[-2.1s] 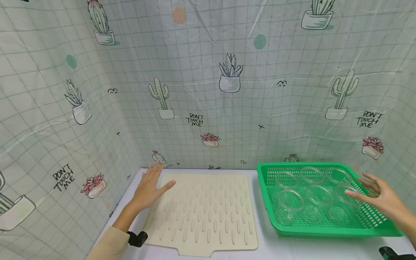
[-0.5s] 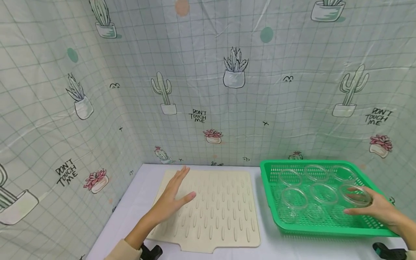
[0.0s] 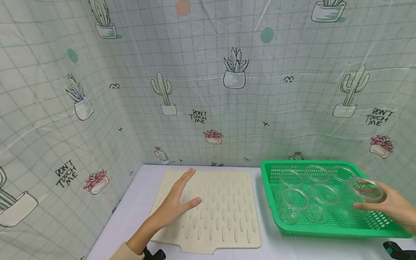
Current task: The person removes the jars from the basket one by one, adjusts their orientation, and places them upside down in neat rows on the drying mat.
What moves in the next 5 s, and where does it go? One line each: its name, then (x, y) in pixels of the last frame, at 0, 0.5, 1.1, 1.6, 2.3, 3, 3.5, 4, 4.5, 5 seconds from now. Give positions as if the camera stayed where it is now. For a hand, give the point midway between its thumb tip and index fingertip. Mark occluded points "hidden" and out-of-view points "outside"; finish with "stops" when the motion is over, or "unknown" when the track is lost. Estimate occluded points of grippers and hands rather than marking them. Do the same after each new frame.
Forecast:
clear plastic jar: (357, 199) (364, 191) (358, 181) (338, 175) (296, 176) (272, 174) (261, 174) (252, 172) (251, 169) (252, 167)
right hand: (353, 189) (358, 180) (351, 173) (332, 168) (291, 173) (267, 174) (258, 172) (251, 170) (247, 171) (270, 156)

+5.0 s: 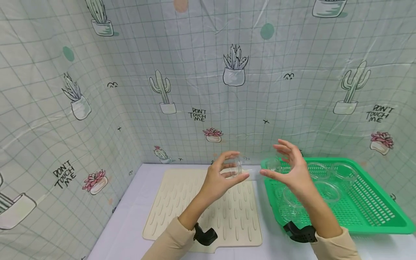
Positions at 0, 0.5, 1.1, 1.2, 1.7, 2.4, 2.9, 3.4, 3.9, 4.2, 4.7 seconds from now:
clear plastic jar: (254, 165) (252, 165) (251, 164) (251, 164) (251, 164) (242, 162) (226, 159) (212, 159) (202, 163) (194, 163) (188, 168)
right hand: (271, 155) (275, 157) (265, 161) (265, 161) (265, 161) (257, 155) (242, 151) (224, 152) (210, 154) (200, 154) (190, 158)

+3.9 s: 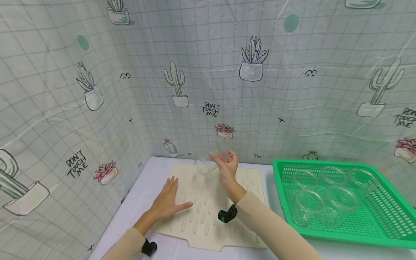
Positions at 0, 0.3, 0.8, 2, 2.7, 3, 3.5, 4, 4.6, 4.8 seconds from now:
clear plastic jar: (213, 160) (205, 160) (198, 165) (189, 166) stops
right hand: (220, 151) (210, 151) (200, 154) (188, 158) (191, 155) (193, 150) (206, 140) (235, 139) (279, 145) (296, 148)

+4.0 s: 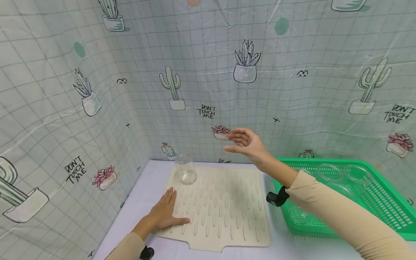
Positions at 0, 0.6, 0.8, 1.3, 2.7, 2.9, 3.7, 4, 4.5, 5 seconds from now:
clear plastic jar: (332, 203) (332, 203) (332, 203) (332, 203) (332, 203) (332, 203) (333, 204) (333, 204) (334, 203) (345, 200)
right hand: (231, 139) (274, 144) (290, 147) (322, 159) (345, 191) (344, 193) (334, 196) (332, 197) (332, 196) (342, 192)

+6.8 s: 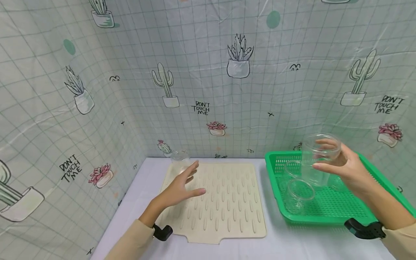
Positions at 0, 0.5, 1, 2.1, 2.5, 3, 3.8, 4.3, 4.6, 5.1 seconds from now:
clear plastic jar: (318, 159) (296, 154) (274, 150) (256, 154) (248, 155) stops
left hand: (202, 174) (222, 164) (238, 158) (245, 151) (245, 152) (243, 154) (239, 153) stops
right hand: (316, 153) (292, 149) (270, 149) (252, 156) (248, 157) (246, 159) (255, 148) (269, 145) (270, 148) (264, 152)

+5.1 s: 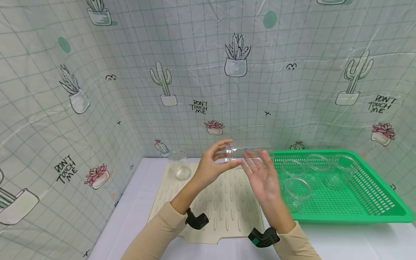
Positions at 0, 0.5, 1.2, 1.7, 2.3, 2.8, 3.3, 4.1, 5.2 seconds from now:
clear plastic jar: (247, 153) (247, 154) (244, 154) (236, 156) (226, 157) (221, 158) (214, 162) (208, 164) (203, 164)
left hand: (237, 151) (237, 151) (229, 151) (215, 156) (198, 171) (180, 185) (180, 196) (180, 200) unknown
right hand: (262, 151) (260, 152) (256, 151) (246, 149) (235, 148) (228, 149) (217, 151) (209, 153) (203, 157)

